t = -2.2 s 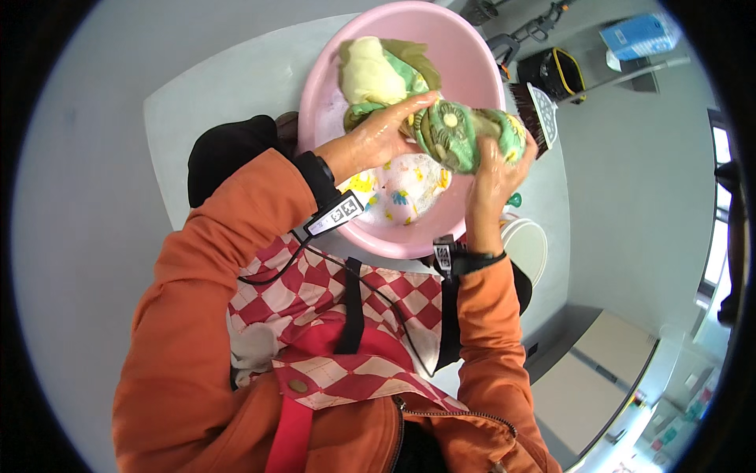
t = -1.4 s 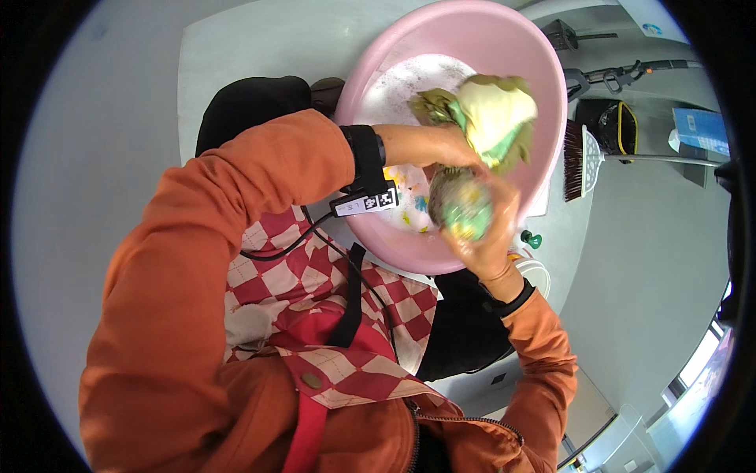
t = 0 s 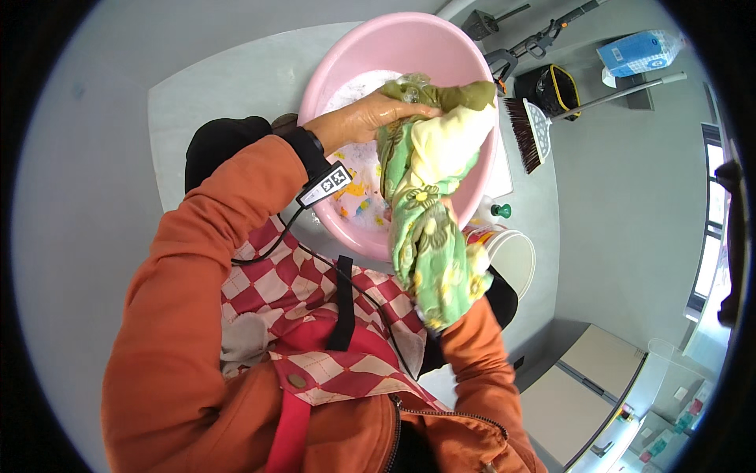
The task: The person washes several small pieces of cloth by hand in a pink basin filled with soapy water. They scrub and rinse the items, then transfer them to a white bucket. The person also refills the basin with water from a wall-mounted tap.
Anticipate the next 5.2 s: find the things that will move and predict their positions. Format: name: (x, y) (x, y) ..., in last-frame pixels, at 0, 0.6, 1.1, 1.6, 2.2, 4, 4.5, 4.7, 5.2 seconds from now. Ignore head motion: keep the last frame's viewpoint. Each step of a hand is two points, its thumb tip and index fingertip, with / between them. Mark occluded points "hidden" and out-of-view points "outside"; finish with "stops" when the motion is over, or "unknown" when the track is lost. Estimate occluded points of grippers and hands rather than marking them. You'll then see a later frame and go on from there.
green and yellow patterned cloth: (430, 195) (411, 190) (413, 172) (441, 125) (396, 180) (522, 258) stops
white cloth with colorful animal print: (360, 192) (360, 192) (360, 192) (360, 192) (360, 192) (360, 192) (360, 192) (360, 192) (407, 187)
left hand: (434, 113)/(436, 114) (428, 157)/(428, 152) (433, 136)/(430, 106) (425, 103)/(428, 90) (422, 151)/(410, 127) (371, 85)/(363, 100) (408, 108)/(400, 118) (400, 117)/(393, 126) (424, 127)/(415, 139)
right hand: (435, 200)/(406, 197) (401, 192)/(411, 174) (460, 169)/(438, 164) (505, 168)/(487, 148) (379, 232)/(379, 214) (555, 271)/(556, 266) (396, 209)/(400, 197) (398, 185)/(406, 165) (389, 213)/(397, 215)

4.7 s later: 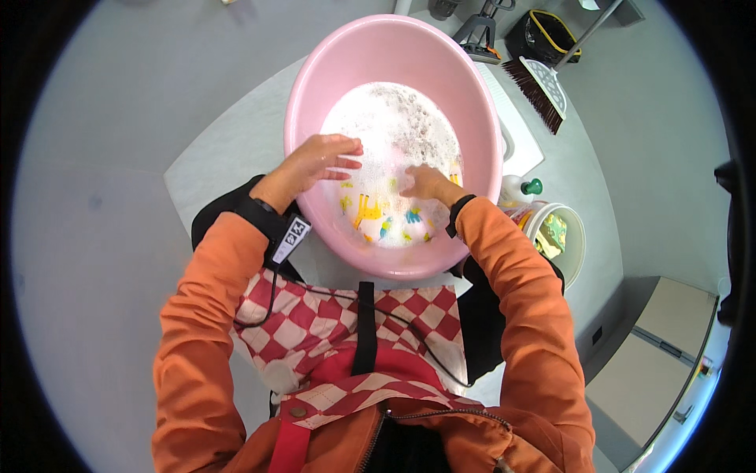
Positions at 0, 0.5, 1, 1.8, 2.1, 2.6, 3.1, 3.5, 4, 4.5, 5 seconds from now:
white cloth with colorful animal print: (387, 213) (391, 228) (403, 220) (388, 189) (380, 188) (422, 180) (415, 172) (398, 145) (402, 172) (393, 161) (396, 194)
left hand: (358, 141)/(360, 149) (383, 143)/(385, 154) (390, 211)/(398, 167) (385, 164)/(396, 161) (366, 151)/(383, 154) (387, 130)/(397, 134) (397, 138)/(414, 140) (393, 97)/(418, 123) (407, 127)/(406, 144) (368, 99)/(368, 115) (382, 180)/(370, 180)
right hand: (403, 196)/(408, 171) (406, 224)/(417, 222) (437, 197)/(425, 180) (423, 191)/(421, 161) (415, 196)/(415, 172) (484, 152)/(467, 145) (461, 145)/(453, 146) (397, 142)/(420, 123) (432, 122)/(412, 135) (445, 173)/(445, 147) (411, 196)/(411, 169)

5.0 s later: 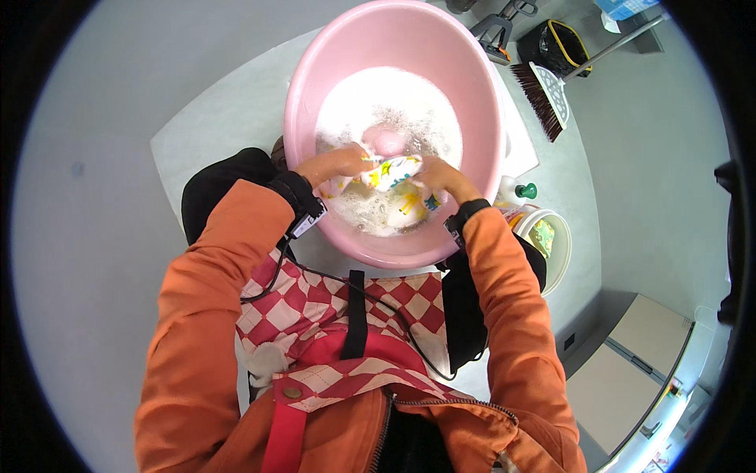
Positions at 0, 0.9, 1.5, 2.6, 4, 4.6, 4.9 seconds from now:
white cloth with colorful animal print: (390, 183) (388, 197) (486, 143) (393, 165) (412, 140) (394, 175) (391, 167)
left hand: (378, 168)/(365, 167) (408, 146)/(403, 142) (396, 151)/(380, 157) (406, 130)/(402, 140) (427, 80)/(440, 105) (419, 124)/(404, 136) (428, 146)/(404, 148)
right hand: (404, 187)/(405, 161) (410, 185)/(414, 180) (553, 120)/(538, 93) (422, 210)/(445, 189) (390, 148)/(445, 116) (429, 140)/(415, 132) (397, 176)/(421, 131)

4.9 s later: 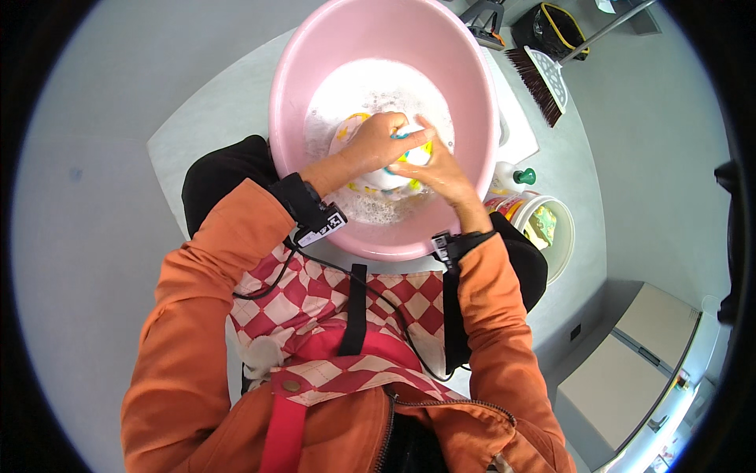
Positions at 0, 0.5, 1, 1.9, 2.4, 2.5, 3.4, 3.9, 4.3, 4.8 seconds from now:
white cloth with colorful animal print: (387, 160) (409, 159) (409, 148) (407, 161) (405, 146) (402, 145) (399, 131) (385, 185) (380, 203) (391, 185)
left hand: (422, 137)/(400, 142) (381, 125)/(388, 138) (385, 104)/(400, 108) (377, 86)/(415, 112) (408, 89)/(428, 106) (407, 88)/(423, 109) (371, 54)/(395, 75) (372, 99)/(371, 108) (380, 115)/(379, 121) (379, 182)/(381, 141)
right hand: (393, 166)/(415, 125) (450, 173)/(448, 137) (451, 191)/(447, 143) (431, 190)/(429, 161) (399, 127)/(421, 102) (400, 116)/(414, 104) (422, 156)/(435, 122) (407, 197)/(409, 187) (374, 230)/(378, 217) (421, 194)/(417, 182)

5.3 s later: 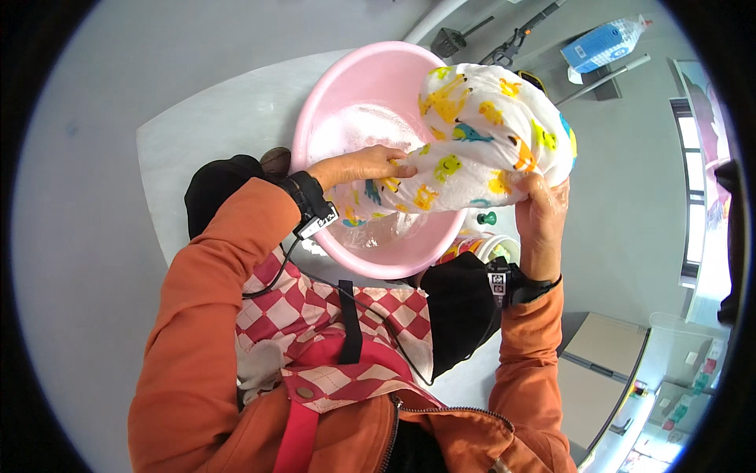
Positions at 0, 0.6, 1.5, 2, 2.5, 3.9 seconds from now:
white cloth with colorful animal print: (472, 148) (398, 208) (420, 166) (405, 189) (396, 171) (444, 198)
left hand: (412, 183)/(409, 167) (418, 176)/(410, 173) (425, 115)/(417, 128) (424, 146)/(422, 157) (390, 112)/(403, 130) (406, 181)/(401, 171)
right hand: (517, 180)/(525, 134) (428, 224)/(445, 185) (410, 146)/(438, 131) (449, 140)/(416, 145) (415, 161)/(438, 142) (522, 169)/(492, 153)

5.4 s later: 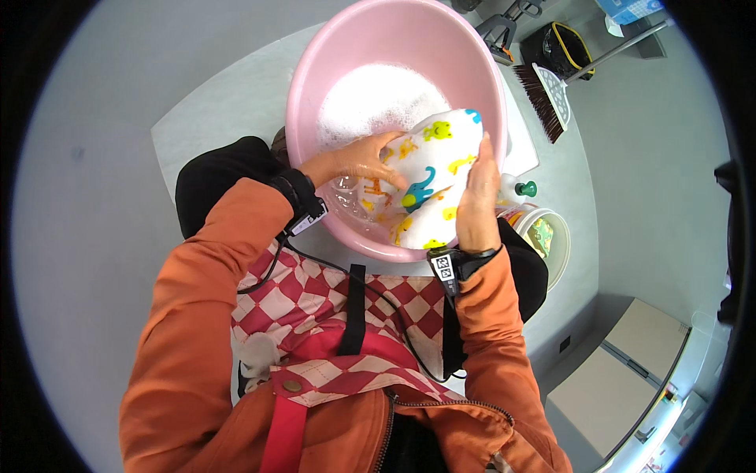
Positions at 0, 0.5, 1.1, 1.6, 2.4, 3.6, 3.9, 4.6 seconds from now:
white cloth with colorful animal print: (425, 180) (398, 159) (390, 167) (387, 178) (392, 196) (406, 197) (417, 165) (401, 180)
left hand: (407, 178)/(410, 142) (411, 97)/(419, 108) (415, 98)/(410, 106) (409, 96)/(419, 121) (410, 139)/(392, 144) (389, 105)/(389, 115) (390, 180)/(409, 125) (408, 165)/(412, 149)
right hand: (482, 138)/(459, 133) (430, 129)/(450, 119) (422, 116)/(421, 114) (394, 140)/(423, 101) (447, 141)/(427, 147) (400, 216)/(398, 213) (473, 180)/(458, 166) (439, 217)/(432, 174)

